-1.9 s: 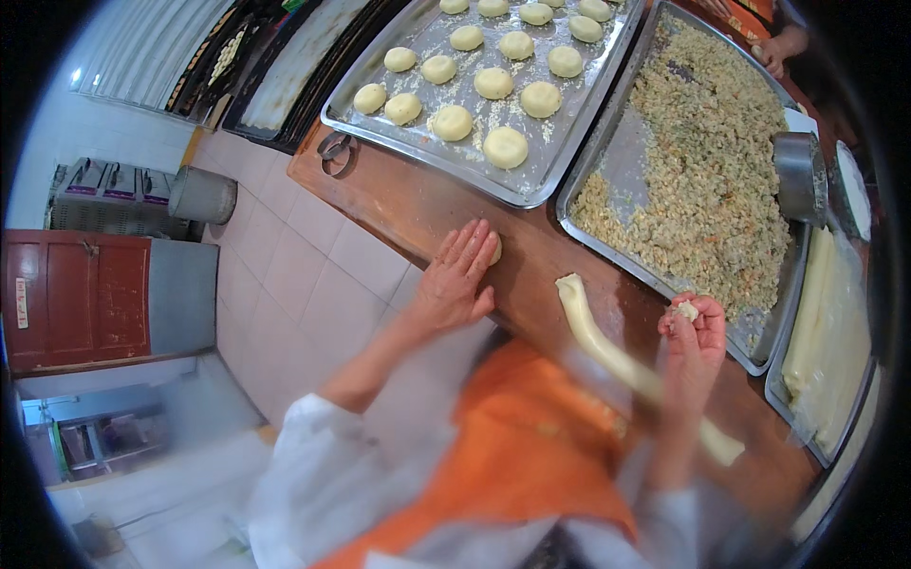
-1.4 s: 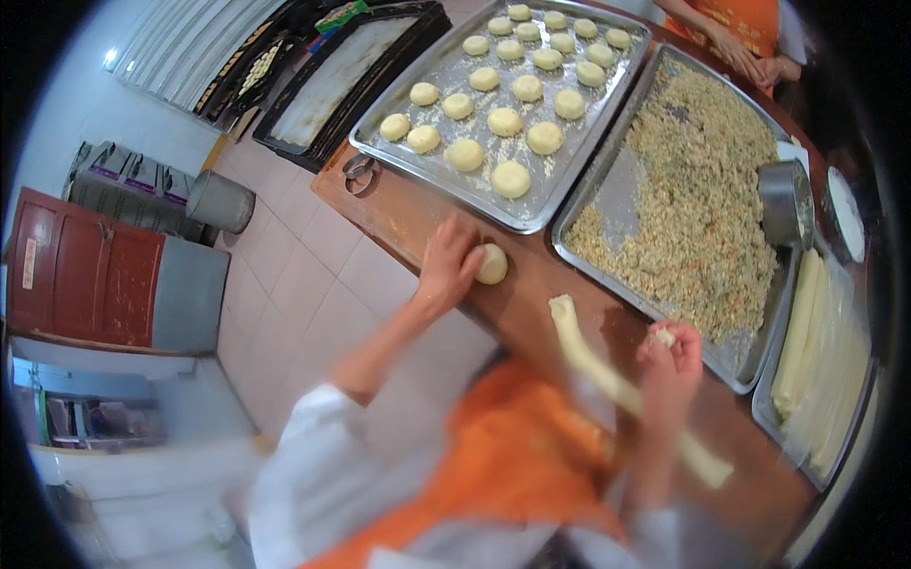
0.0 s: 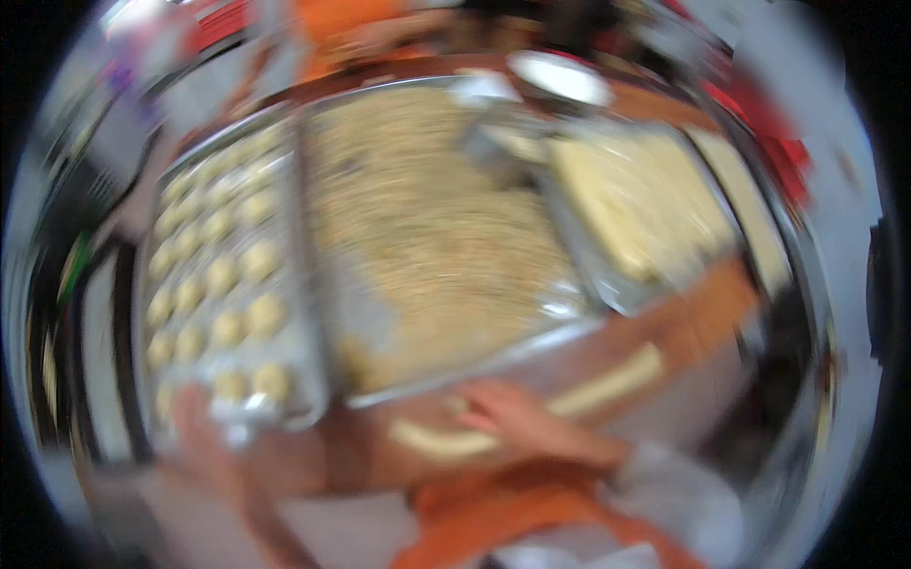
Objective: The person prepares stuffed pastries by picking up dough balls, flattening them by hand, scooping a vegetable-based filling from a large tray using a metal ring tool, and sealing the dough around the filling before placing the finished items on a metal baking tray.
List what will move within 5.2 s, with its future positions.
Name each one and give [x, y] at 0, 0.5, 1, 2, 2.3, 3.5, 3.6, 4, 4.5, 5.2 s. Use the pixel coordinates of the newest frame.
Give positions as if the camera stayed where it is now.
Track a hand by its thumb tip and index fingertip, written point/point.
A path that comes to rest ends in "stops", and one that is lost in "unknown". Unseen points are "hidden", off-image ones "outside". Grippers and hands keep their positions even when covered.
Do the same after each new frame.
flour-dusted metal baking tray: hidden [768, 559] [768, 559] [782, 446] [690, 347] [228, 304] [228, 302] [240, 296] stops
small dough scrap: [458, 405] [477, 403] stops
left hand: [201, 406]/[194, 390] [462, 373]/[467, 362] [558, 390]/[561, 384] [555, 416]/[559, 404] [363, 423]/[364, 412] [303, 444]/[298, 439] [296, 443]/[293, 438] [249, 419]/[248, 417] [259, 428]/[253, 425] [283, 448]/[269, 434]
right hand: [462, 419]/[460, 389] [695, 467]/[690, 462] outside [692, 435]/[691, 425] [673, 402]/[672, 386] [335, 335]/[354, 345] [332, 334]/[359, 343] [294, 274]/[341, 292] [266, 315]/[288, 314] [290, 106]/[295, 104]

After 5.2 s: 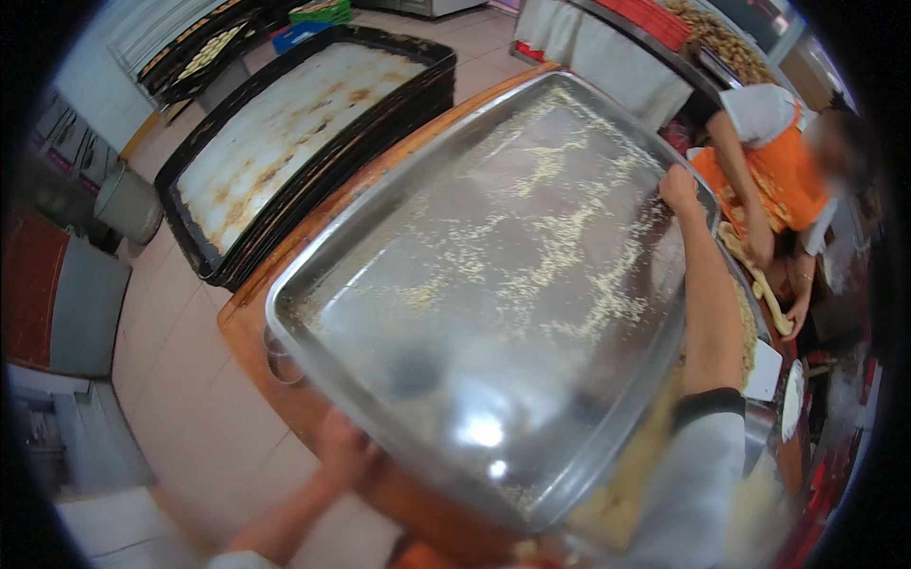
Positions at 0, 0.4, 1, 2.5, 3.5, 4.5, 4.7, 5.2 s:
left hand: [377, 437]/[378, 415] [389, 432]/[387, 411] [385, 408]/[382, 403] [386, 409]/[382, 404] [380, 410]/[378, 395] [377, 424]/[375, 401] [381, 414]/[376, 396] [366, 392]/[364, 381]
right hand: [664, 171]/[665, 172] [506, 136]/[510, 137] [469, 442]/[447, 432] [603, 240]/[605, 227] [675, 241]/[673, 224] [575, 183]/[571, 175] [593, 241]/[585, 223] [780, 340]/[778, 337]

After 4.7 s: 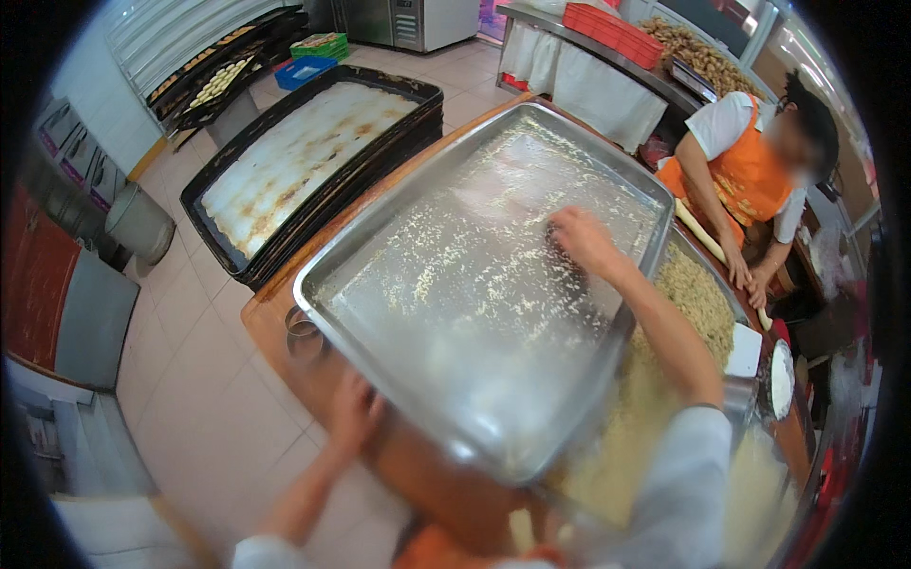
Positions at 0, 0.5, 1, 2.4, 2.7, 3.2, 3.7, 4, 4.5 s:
left hand: [381, 396]/[377, 379] [369, 377]/[367, 367] [374, 372]/[372, 357] [383, 382]/[380, 377] stops
right hand: [555, 241]/[548, 228] [743, 310]/[742, 308] [725, 391]/[720, 387] [632, 214]/[634, 216] [645, 193]/[646, 189] [619, 121]/[618, 123] [481, 189]/[489, 193] [564, 288]/[567, 286] [667, 165]/[666, 170]

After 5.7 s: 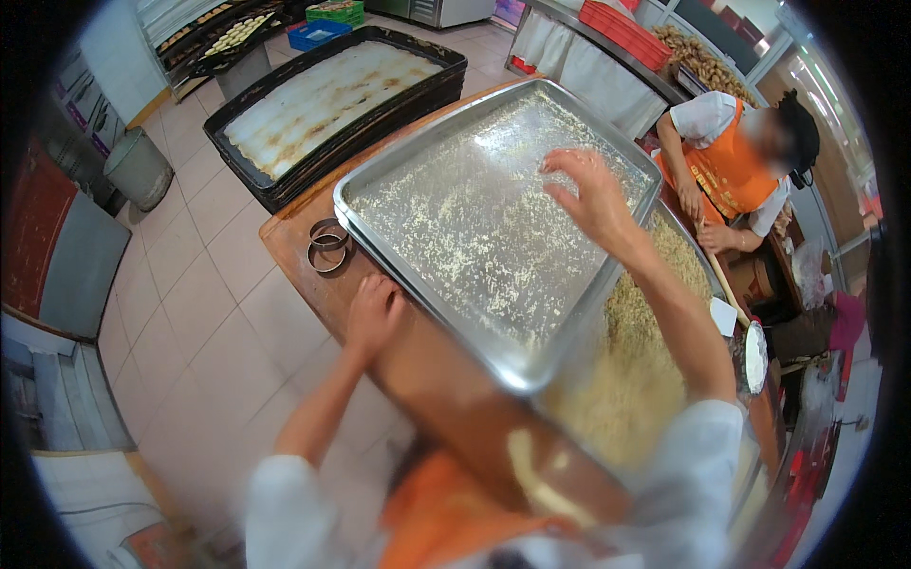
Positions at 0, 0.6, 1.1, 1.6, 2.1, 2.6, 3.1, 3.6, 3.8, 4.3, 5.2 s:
left hand: [396, 296]/[393, 293] [404, 284]/[414, 265] [567, 238]/[557, 218] [521, 221]/[507, 205] [560, 435]/[581, 420] [600, 482]/[593, 464] [596, 485]/[588, 467] [600, 483]/[592, 467] [602, 480]/[595, 465] [603, 475]/[595, 460] [601, 473]/[592, 458]
right hand: [546, 179]/[551, 170] [583, 237]/[547, 232] [604, 219]/[563, 202] [554, 251]/[526, 222] [651, 377]/[681, 356] [639, 340]/[669, 310] [660, 282]/[679, 257] [645, 296]/[655, 276] [627, 316]/[644, 292] [596, 373]/[610, 340] [643, 390]/[653, 368]

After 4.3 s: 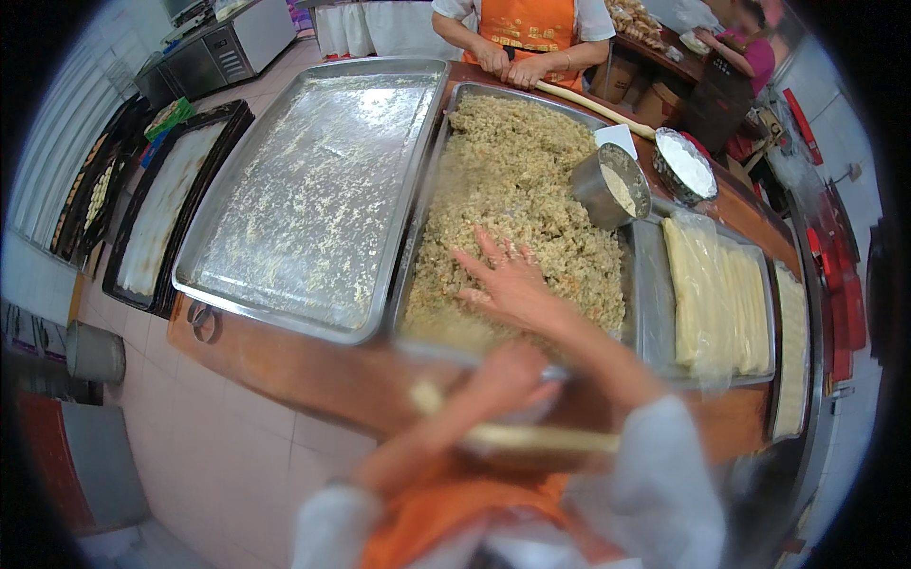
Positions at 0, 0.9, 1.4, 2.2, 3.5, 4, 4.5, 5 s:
round metal cup of flour: [611, 186] [611, 186] [613, 183] [532, 176] stops
long rolled dough log: [524, 438] [524, 438] [524, 438] [524, 438] [524, 438] [524, 437] [525, 434] [546, 435]
small dough scrap: [488, 390] [488, 390] [488, 390] [488, 390] [488, 390] [464, 393] hidden hidden
left hand: [555, 383]/[536, 371] [553, 382]/[534, 370] [551, 379]/[533, 370] [577, 339]/[576, 303] [400, 391]/[397, 376] [434, 424]/[432, 408] [437, 425]/[438, 410] [465, 421]/[454, 396]
right hand: [464, 284]/[464, 243] [544, 269]/[542, 240] [612, 214]/[619, 200] [595, 214]/[570, 209] [576, 369]/[569, 360] [475, 402]/[474, 386] [442, 445]/[442, 410] [461, 442]/[460, 428]

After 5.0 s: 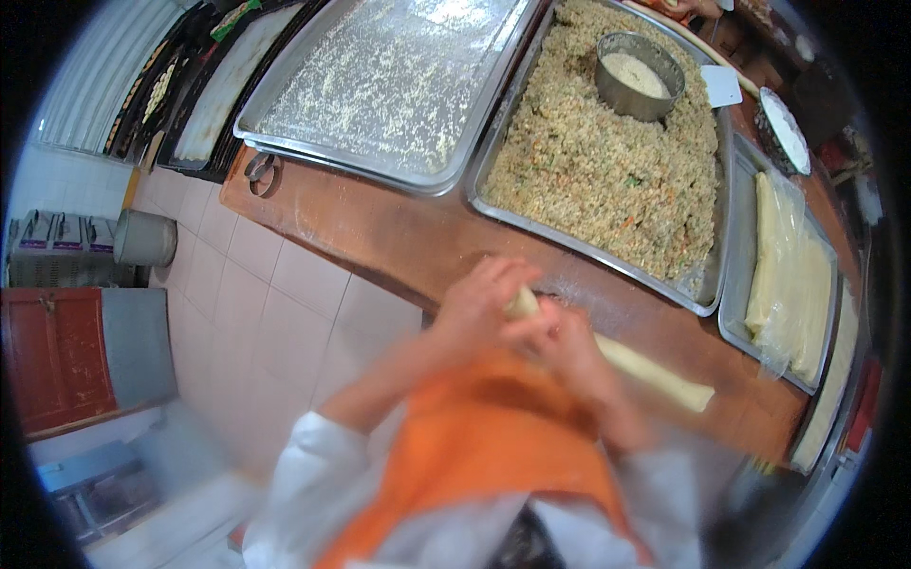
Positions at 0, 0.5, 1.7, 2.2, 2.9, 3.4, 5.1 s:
palm-sized dough wrapper piece: [521, 302] [485, 256] hidden hidden [487, 282] [534, 213] [579, 159]
left hand: [532, 306]/[527, 273] [496, 263]/[494, 239] [519, 297]/[516, 248] [519, 296]/[517, 247] [471, 285]/[480, 264] [524, 186]/[556, 177] [565, 115]/[585, 123]
right hand: [520, 332]/[523, 316] [532, 338]/[542, 317] [586, 148]/[585, 140] [595, 102]/[595, 122] [610, 158]/[621, 152] [635, 119]/[629, 142] [593, 188]/[599, 155]

